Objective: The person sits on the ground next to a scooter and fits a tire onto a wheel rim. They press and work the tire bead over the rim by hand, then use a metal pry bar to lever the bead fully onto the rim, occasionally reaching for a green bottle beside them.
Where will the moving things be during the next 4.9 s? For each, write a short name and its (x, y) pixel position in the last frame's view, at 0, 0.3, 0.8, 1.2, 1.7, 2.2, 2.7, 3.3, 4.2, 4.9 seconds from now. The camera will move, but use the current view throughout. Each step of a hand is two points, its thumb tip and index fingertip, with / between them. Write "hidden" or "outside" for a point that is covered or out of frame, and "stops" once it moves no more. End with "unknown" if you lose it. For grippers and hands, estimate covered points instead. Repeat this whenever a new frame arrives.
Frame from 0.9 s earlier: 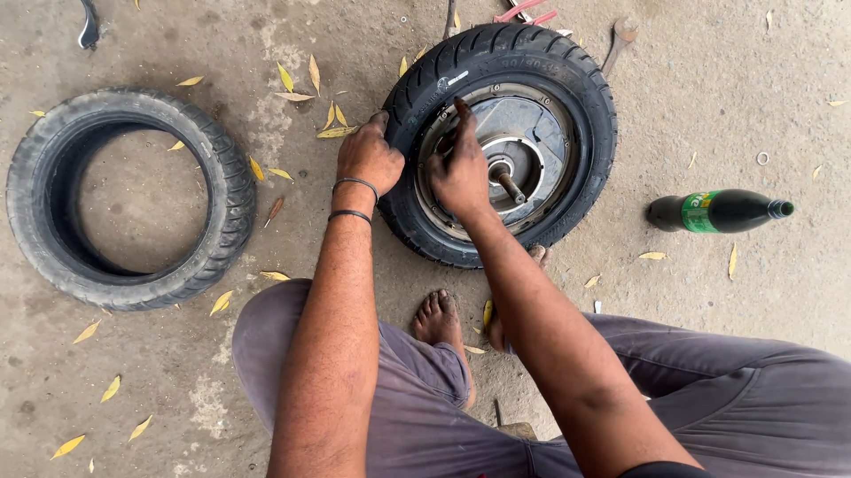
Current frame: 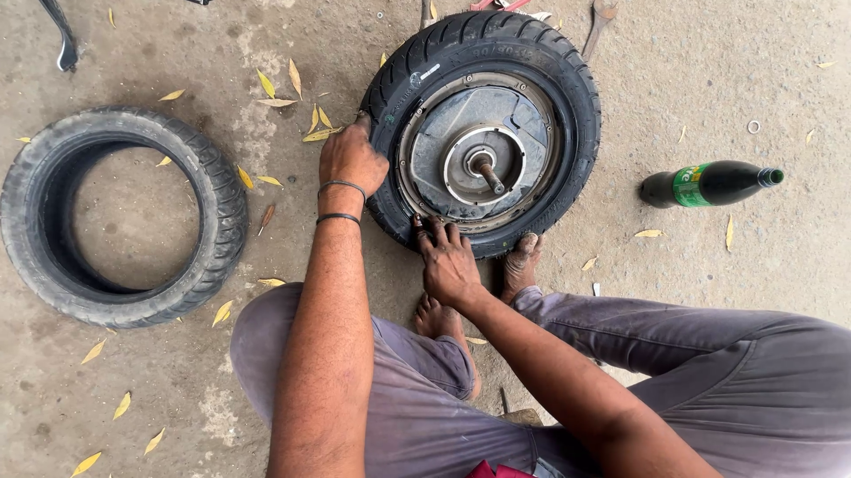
right hand: (430, 261)/(417, 211) (380, 139)/(437, 92) (397, 184)/(428, 125) (391, 172)/(424, 107) (404, 124)/(436, 90) (428, 256)/(434, 225) (429, 275)/(422, 226) (419, 268)/(417, 223) (456, 276)/(450, 228) (764, 168)/(785, 167)

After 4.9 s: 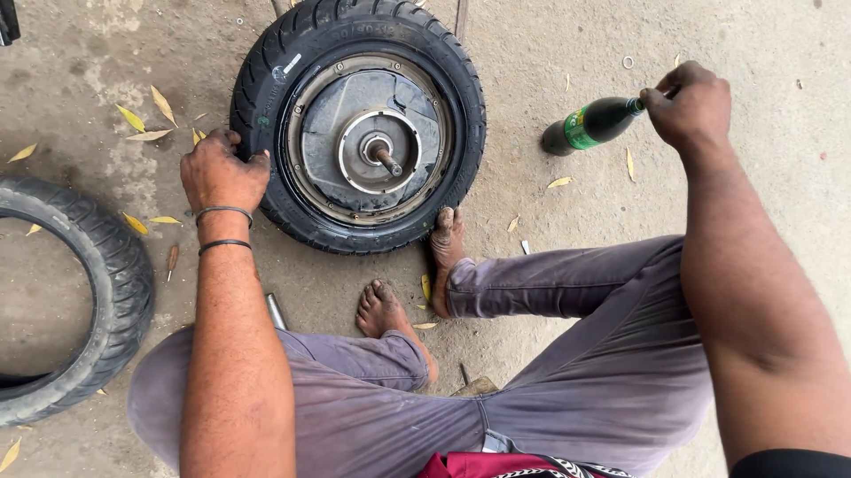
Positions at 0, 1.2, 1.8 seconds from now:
green plastic bottle: (594, 123) (571, 101) (562, 85)
left hand: (265, 155)/(239, 142) (269, 141)/(238, 141) (284, 152)/(236, 136)
right hand: (633, 97)/(651, 92) (597, 95)/(606, 94) (622, 98)/(624, 65)

